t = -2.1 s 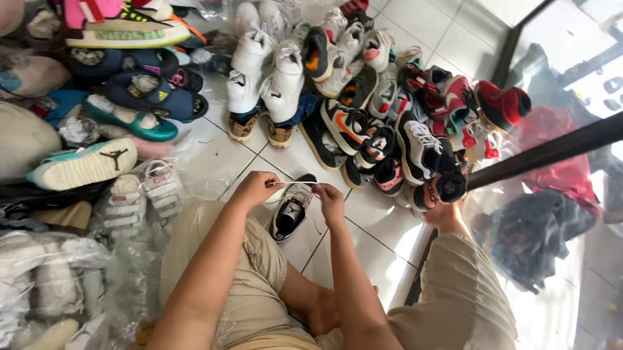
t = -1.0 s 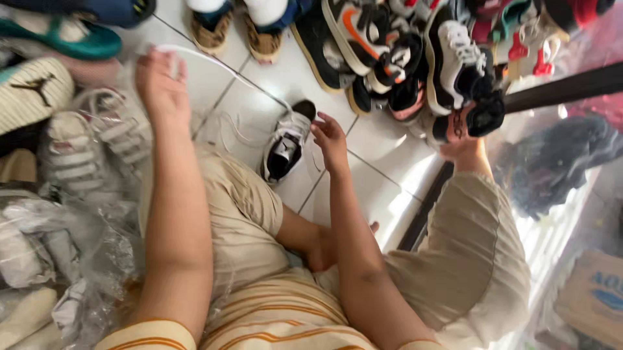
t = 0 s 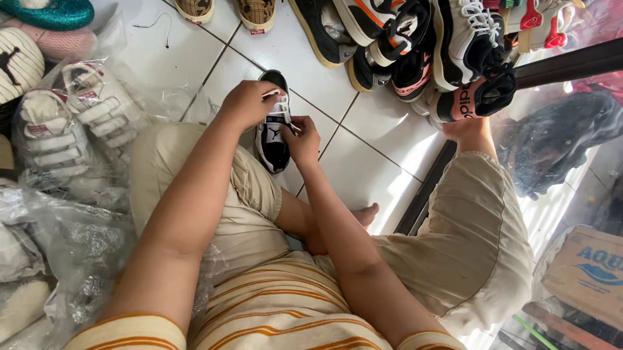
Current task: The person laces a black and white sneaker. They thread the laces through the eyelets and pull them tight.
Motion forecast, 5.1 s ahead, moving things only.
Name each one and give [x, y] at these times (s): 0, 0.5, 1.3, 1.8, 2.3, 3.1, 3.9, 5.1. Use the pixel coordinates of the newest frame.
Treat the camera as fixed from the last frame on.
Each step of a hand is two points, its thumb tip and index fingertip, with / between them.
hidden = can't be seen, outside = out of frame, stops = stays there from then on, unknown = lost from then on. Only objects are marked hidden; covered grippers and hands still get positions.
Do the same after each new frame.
left hand: [278, 96]/[280, 94] [276, 109]/[277, 107] [272, 109]/[273, 111] [277, 109]/[276, 113] [278, 106]/[277, 109] [278, 107]/[276, 111] [282, 105]/[283, 113] [269, 84]/[251, 74]

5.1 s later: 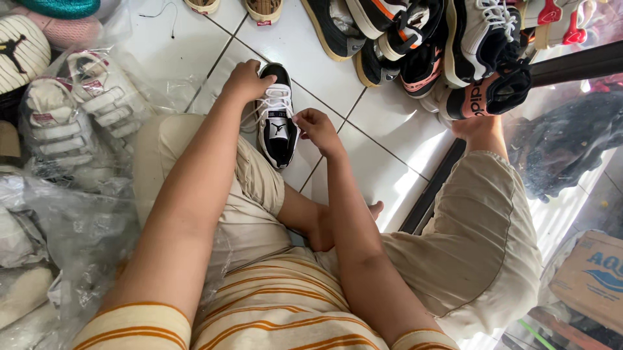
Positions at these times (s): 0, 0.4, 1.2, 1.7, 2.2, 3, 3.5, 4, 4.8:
black and white sneaker: [276, 115] [279, 113] [278, 87] [278, 86] [283, 90] [288, 107] stops
white shoelace: [275, 104] [277, 102] [276, 85] [285, 85] [286, 91] [296, 97] [297, 98] [299, 96] [290, 97]
left hand: [275, 77]/[257, 66] [280, 76]/[270, 66] [277, 52]/[265, 29] [274, 50]/[262, 30] [285, 58]/[274, 33] [281, 105]/[269, 106] [238, 41]/[215, 65] [239, 35]/[245, 47] [278, 102]/[263, 99]
right hand: [294, 117]/[296, 122] [299, 118]/[301, 123] [325, 100]/[327, 87] [344, 131]/[343, 137] [307, 107]/[308, 110] [354, 96]/[352, 113] [463, 91]/[441, 87] [503, 98]/[496, 76] [310, 107]/[303, 127]

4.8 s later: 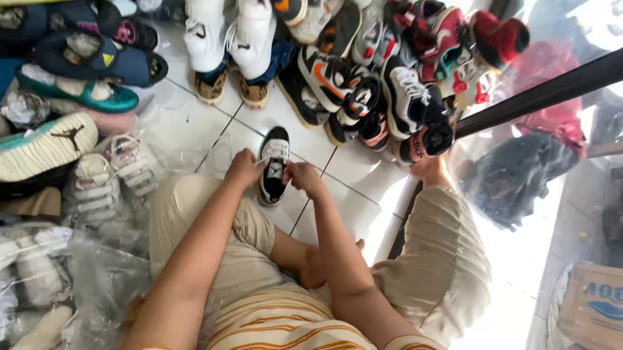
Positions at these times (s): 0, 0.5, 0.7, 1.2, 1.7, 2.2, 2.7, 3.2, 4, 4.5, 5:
black and white sneaker: [274, 165] [273, 167] [273, 164] [274, 166] [289, 151] [281, 144] [284, 159] [292, 148] [295, 149] stops
white shoelace: [274, 156] [275, 156] [276, 152] [277, 153] [292, 144] [288, 140] [303, 150] [295, 147] [280, 151] stops
left hand: [265, 161]/[253, 161] [271, 165]/[258, 169] [271, 161]/[259, 166] [273, 160]/[255, 159] [289, 153]/[274, 146] [281, 160]/[262, 134] [283, 166]/[268, 150] [294, 170]/[272, 136] [295, 178]/[273, 138] stops
right hand: [289, 162]/[284, 177] [287, 157]/[289, 173] [277, 161]/[290, 167] [289, 161]/[293, 167] [301, 159]/[304, 156] [310, 145]/[311, 139] [392, 129]/[400, 114] [308, 155]/[304, 148] [295, 158]/[292, 157] stops

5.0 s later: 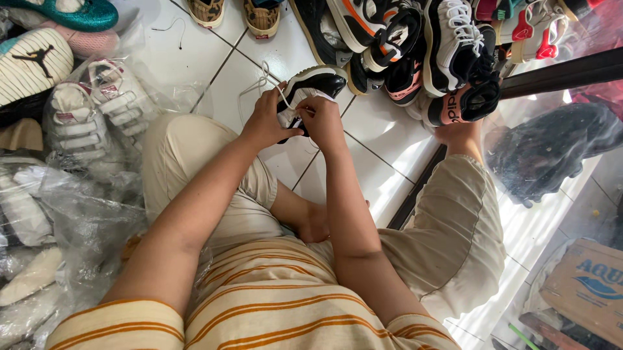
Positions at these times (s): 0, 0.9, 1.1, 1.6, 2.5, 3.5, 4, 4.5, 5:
black and white sneaker: [308, 99] [311, 103] [314, 106] [311, 108] [298, 99] [295, 100] [298, 96] [299, 96] [302, 91]
white shoelace: [284, 98] [287, 98] [293, 101] [305, 106] [292, 116] [291, 109] [296, 102] [295, 101] [275, 67]
left hand: [304, 134]/[284, 82] [300, 136]/[289, 83] [300, 129]/[295, 91] [286, 115]/[300, 97] [289, 108]/[280, 109] [283, 112]/[285, 107] [290, 100]/[290, 98] [289, 102]/[288, 99] [212, 44]/[202, 47]
right hand: [301, 112]/[297, 109] [301, 119]/[296, 119] [311, 120]/[305, 120] [309, 115]/[308, 115] [301, 110]/[300, 110] [296, 113]/[297, 99] [302, 106]/[301, 103] [296, 107]/[299, 95] [329, 107]/[330, 95]

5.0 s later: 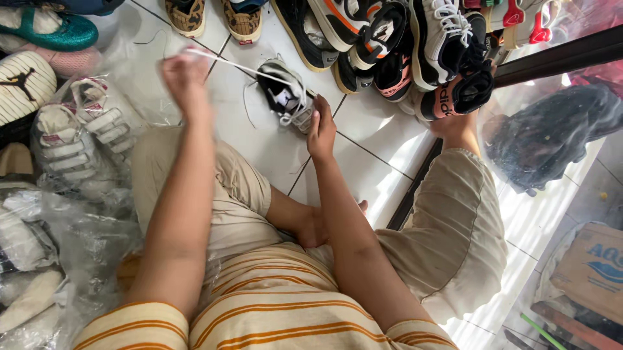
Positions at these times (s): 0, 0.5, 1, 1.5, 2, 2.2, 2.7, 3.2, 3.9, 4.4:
black and white sneaker: [288, 96] [296, 96] [279, 121] [285, 119] [287, 111] [284, 113] [287, 117] [290, 105] stops
white shoelace: [258, 74] [293, 108] [268, 100] [283, 107] [281, 106] [276, 107] [260, 108] [242, 91] [288, 99] [279, 96]
left hand: [191, 55]/[181, 59] [278, 95]/[273, 82] [256, 77]/[258, 91] [252, 97]/[245, 98] [260, 122]/[249, 135] [249, 112]/[244, 98] [211, 74]/[206, 77] [170, 66]/[172, 69] [275, 99]/[273, 101] [199, 66]/[198, 72]
right hand: [317, 111]/[318, 97] [294, 127]/[323, 94] [302, 139]/[296, 98] [314, 118]/[324, 122] [284, 132]/[307, 115] [286, 136]/[302, 112] [302, 135]/[304, 112] [297, 124]/[316, 98] [306, 93]/[301, 96] [301, 108]/[310, 91]

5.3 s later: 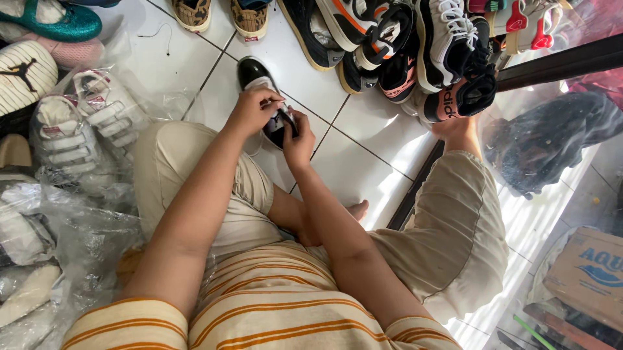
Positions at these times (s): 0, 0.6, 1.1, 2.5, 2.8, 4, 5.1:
black and white sneaker: [265, 101] [249, 112] [247, 113] [247, 106] [253, 109] [287, 97] [287, 115]
white shoelace: [270, 101] [260, 118] [259, 121] [243, 104] [254, 105] [291, 109] [289, 119]
left hand: [281, 99]/[284, 96] [254, 110]/[258, 106] [259, 118]/[259, 119] [294, 105]/[293, 107] [301, 80]/[307, 87] [276, 128]/[269, 117] [287, 137]/[270, 141]
right hand: [288, 122]/[291, 112] [272, 131]/[276, 120] [269, 135]/[275, 121] [270, 130]/[282, 115] [277, 133]/[286, 115] [305, 116]/[319, 107] [302, 132]/[307, 133]

